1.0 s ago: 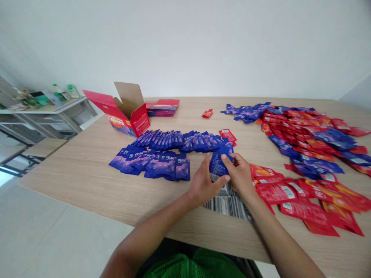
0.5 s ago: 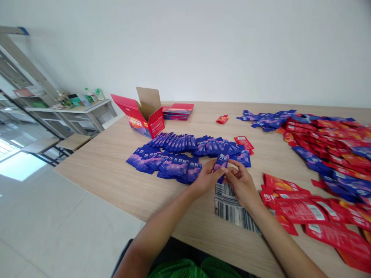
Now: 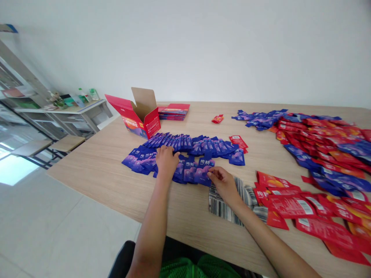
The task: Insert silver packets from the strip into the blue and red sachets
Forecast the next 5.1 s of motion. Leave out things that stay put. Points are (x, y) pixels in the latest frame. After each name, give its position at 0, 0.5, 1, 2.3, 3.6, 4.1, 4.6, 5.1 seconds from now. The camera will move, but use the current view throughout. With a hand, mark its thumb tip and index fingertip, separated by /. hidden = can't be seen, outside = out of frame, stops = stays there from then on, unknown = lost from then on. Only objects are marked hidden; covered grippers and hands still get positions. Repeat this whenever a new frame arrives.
blue sachet: hidden hidden hidden hidden hidden hidden (212, 145) (194, 142)
left hand: (178, 153)/(174, 151) (182, 163)/(172, 159) (182, 162)/(177, 158) (175, 157)/(175, 151) (198, 154)/(200, 156) (193, 149)/(196, 150) (198, 145)/(202, 151) (201, 146)/(200, 146)
right hand: (208, 172)/(209, 170) (201, 178)/(199, 172) (196, 184)/(199, 175) (197, 184)/(197, 174) (205, 154)/(201, 153) (207, 154)/(204, 148) (215, 143)/(211, 142) (219, 158)/(219, 156)

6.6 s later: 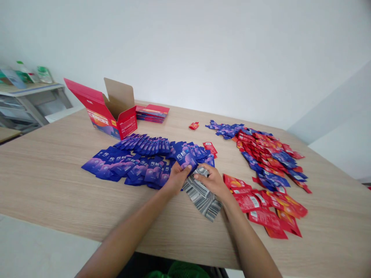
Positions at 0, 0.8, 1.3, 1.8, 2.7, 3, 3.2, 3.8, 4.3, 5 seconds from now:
grey striped cloth: (203, 194) (205, 179) (198, 171) (203, 181) (212, 182) (216, 206) (212, 214) (202, 209) stops
blue sachet: (185, 158) (186, 164) (184, 158) (185, 162) (177, 155) (172, 153) (174, 153) (173, 149) (167, 143) (163, 143)
left hand: (194, 165)/(192, 160) (183, 157)/(189, 158) (185, 159)/(192, 163) (181, 157)/(189, 156) (176, 150)/(180, 151) (172, 148)/(172, 148) (176, 152)/(173, 150) (176, 153)/(170, 145) (171, 150)/(159, 139) (167, 151)/(164, 139)
right hand: (193, 174)/(196, 172) (213, 162)/(214, 166) (190, 179)/(183, 175) (205, 170)/(199, 163) (219, 158)/(216, 162) (204, 181)/(201, 183) (191, 189)/(195, 192) (180, 180)/(181, 173) (165, 200)/(163, 192) (190, 154)/(187, 151)

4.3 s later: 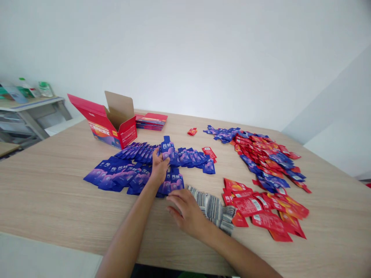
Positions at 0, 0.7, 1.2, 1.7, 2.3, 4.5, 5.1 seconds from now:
grey striped cloth: (212, 210) (212, 210) (212, 210) (212, 210) (212, 210) (208, 193) (210, 188)
blue sachet: hidden hidden hidden (191, 158) (177, 151) (197, 166) (199, 172)
left hand: (171, 157)/(159, 147) (168, 159)/(164, 147) (164, 158)/(163, 150) (163, 159)/(164, 155) (173, 153)/(178, 153) (188, 168)/(189, 179) (196, 173)/(190, 184)
right hand: (168, 208)/(166, 200) (190, 160)/(187, 157) (188, 163)/(187, 163) (191, 156)/(193, 159) (186, 156)/(189, 156) (195, 181)/(204, 172) (200, 172)/(208, 176)

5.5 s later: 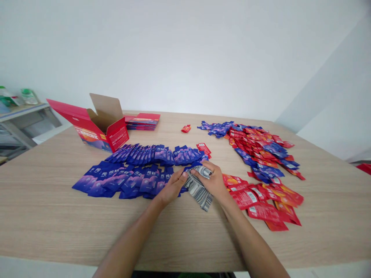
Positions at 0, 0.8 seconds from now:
grey striped cloth: (201, 188) (220, 178)
right hand: (191, 170)/(200, 177) (226, 155)/(221, 158)

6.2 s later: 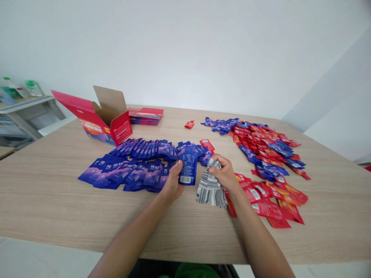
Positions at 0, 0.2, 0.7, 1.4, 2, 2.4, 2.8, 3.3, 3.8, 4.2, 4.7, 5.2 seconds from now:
grey striped cloth: (211, 188) (205, 190) (195, 193) (189, 195) (189, 191) (189, 190) (196, 182) (220, 176) (218, 182) (203, 193) (199, 190) (210, 184)
blue sachet: (188, 167) (185, 166) (184, 163) (188, 163) (191, 164) (192, 165) (187, 175) (205, 178) (193, 170) (186, 165) (188, 165) (181, 161)
left hand: (184, 160)/(187, 162) (181, 157)/(189, 161) (175, 156)/(189, 158) unknown
right hand: (205, 168)/(211, 167) (196, 180)/(201, 171) (186, 184)/(192, 178) (186, 181)/(186, 182) (189, 175)/(184, 178) (192, 175)/(186, 176) (198, 168)/(197, 169) (211, 156)/(215, 158) (215, 159)/(219, 160) (187, 178)/(193, 177) (195, 171)/(191, 174) (203, 160)/(207, 164)

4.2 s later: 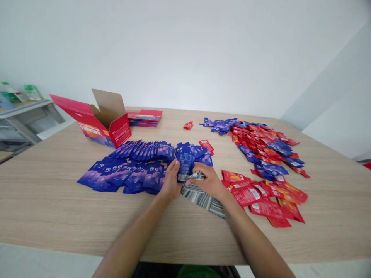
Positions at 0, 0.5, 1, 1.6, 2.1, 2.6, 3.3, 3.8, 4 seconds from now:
grey striped cloth: (201, 195) (198, 192) (209, 185) (207, 209) (211, 215) stops
blue sachet: (185, 166) (188, 167) (181, 162) (179, 158) (182, 157) (182, 155) stops
left hand: (182, 160)/(182, 161) (185, 161)/(185, 168) (176, 157)/(179, 160) (181, 160)/(177, 153) (183, 160)/(182, 155) (177, 159)/(171, 154) (206, 194)/(206, 182) (216, 213)/(214, 191) (213, 207)/(214, 191)
right hand: (187, 180)/(193, 178) (195, 173)/(191, 176) (202, 161)/(207, 165) (180, 194)/(184, 187) (190, 163)/(189, 162) (189, 161)/(188, 160) (213, 169)/(208, 167) (236, 198)/(234, 188) (245, 204)/(236, 191)

